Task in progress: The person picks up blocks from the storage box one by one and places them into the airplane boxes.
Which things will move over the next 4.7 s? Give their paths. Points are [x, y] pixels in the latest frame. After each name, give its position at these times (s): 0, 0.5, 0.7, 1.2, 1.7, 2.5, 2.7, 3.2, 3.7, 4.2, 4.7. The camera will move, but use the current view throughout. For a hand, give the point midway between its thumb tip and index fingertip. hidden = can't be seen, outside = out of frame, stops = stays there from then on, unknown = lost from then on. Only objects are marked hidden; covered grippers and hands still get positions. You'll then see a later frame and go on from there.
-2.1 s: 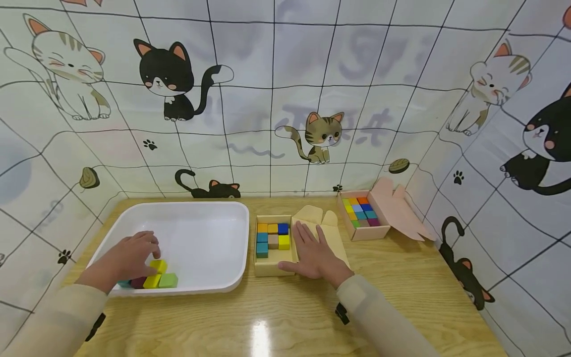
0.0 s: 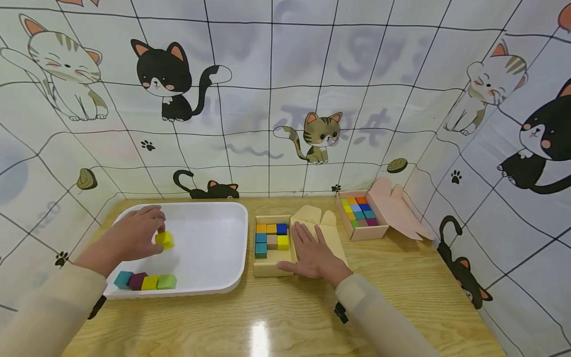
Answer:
yellow block: [164, 240] [206, 220] [228, 222] [265, 237] [273, 247] stops
left hand: [165, 242] [204, 222] [228, 222] [267, 236] [276, 247] [276, 244] [276, 243] [254, 227] [187, 238] [171, 276] [169, 285]

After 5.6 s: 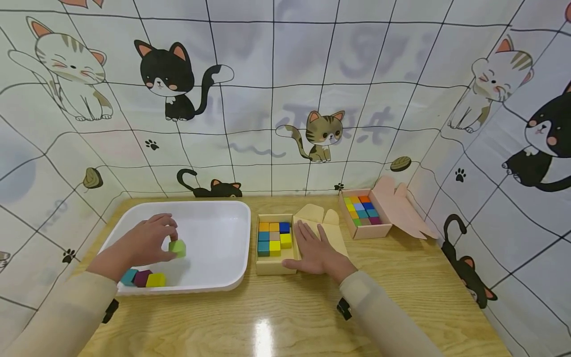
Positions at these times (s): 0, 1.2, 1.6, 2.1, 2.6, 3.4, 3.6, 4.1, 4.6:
light green block: [178, 249] [269, 229] [283, 238] [287, 242] stops
left hand: [179, 254] [272, 232] [286, 240] [288, 246] [288, 244] [289, 239] [288, 236] [247, 217] [180, 230]

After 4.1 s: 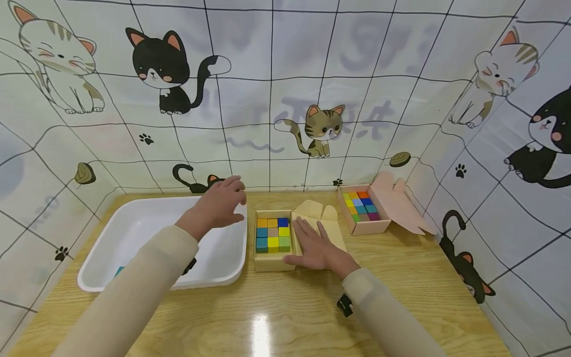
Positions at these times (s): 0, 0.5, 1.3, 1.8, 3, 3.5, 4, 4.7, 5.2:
teal block: [120, 271] [120, 271] [120, 271] [123, 274] [163, 231] [219, 221] [260, 232] [264, 240] [266, 244]
left hand: [245, 213] [176, 228] [126, 276] [124, 278] [163, 235] [219, 224] [260, 234] [265, 245] [262, 240]

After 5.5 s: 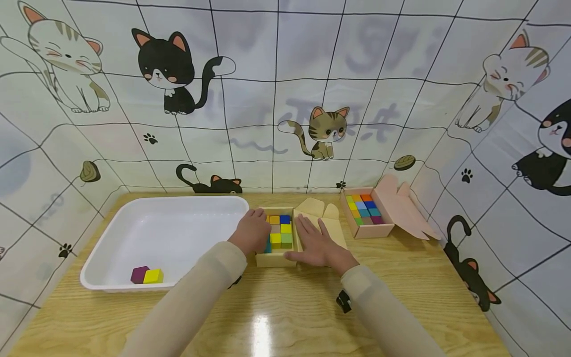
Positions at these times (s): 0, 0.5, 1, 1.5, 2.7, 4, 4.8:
purple block: [139, 275] [139, 275] [139, 275] [139, 275] [139, 273] [217, 223] [274, 239]
left hand: [265, 239] [264, 234] [216, 223] [157, 255] [137, 278] [216, 224] [276, 239]

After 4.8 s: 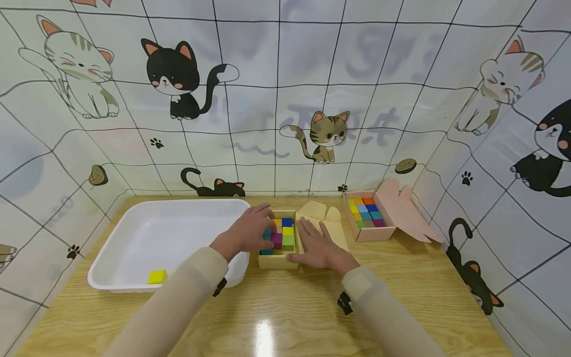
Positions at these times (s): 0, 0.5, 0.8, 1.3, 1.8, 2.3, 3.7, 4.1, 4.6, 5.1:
yellow block: [157, 278] [157, 278] [157, 278] [157, 278] [157, 278] [157, 278] [158, 274] [158, 273] [165, 262] [193, 235]
left hand: [278, 241] [279, 249] [278, 250] [275, 248] [267, 239] [205, 239] [155, 278] [157, 275] [164, 263] [192, 239]

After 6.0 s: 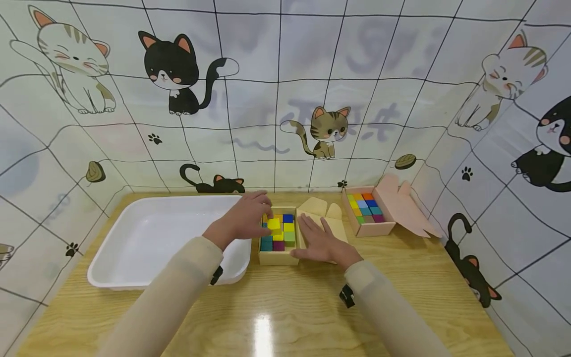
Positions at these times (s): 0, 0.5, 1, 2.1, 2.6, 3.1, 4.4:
teal block: [266, 246] [266, 246] [266, 246] [266, 246] [266, 246] hidden [272, 259]
yellow block: [275, 226] [288, 240] [289, 244] [289, 246] [289, 246] hidden hidden
yellow cardboard box: [297, 234] [297, 234] [297, 234] [297, 234] [297, 234] [298, 235] [315, 252]
left hand: [273, 227] [290, 242] [288, 245] [254, 240] [239, 251] [237, 251] unknown
right hand: [298, 234] [298, 234] [297, 234] [298, 234] [291, 231] [259, 240] [270, 254]

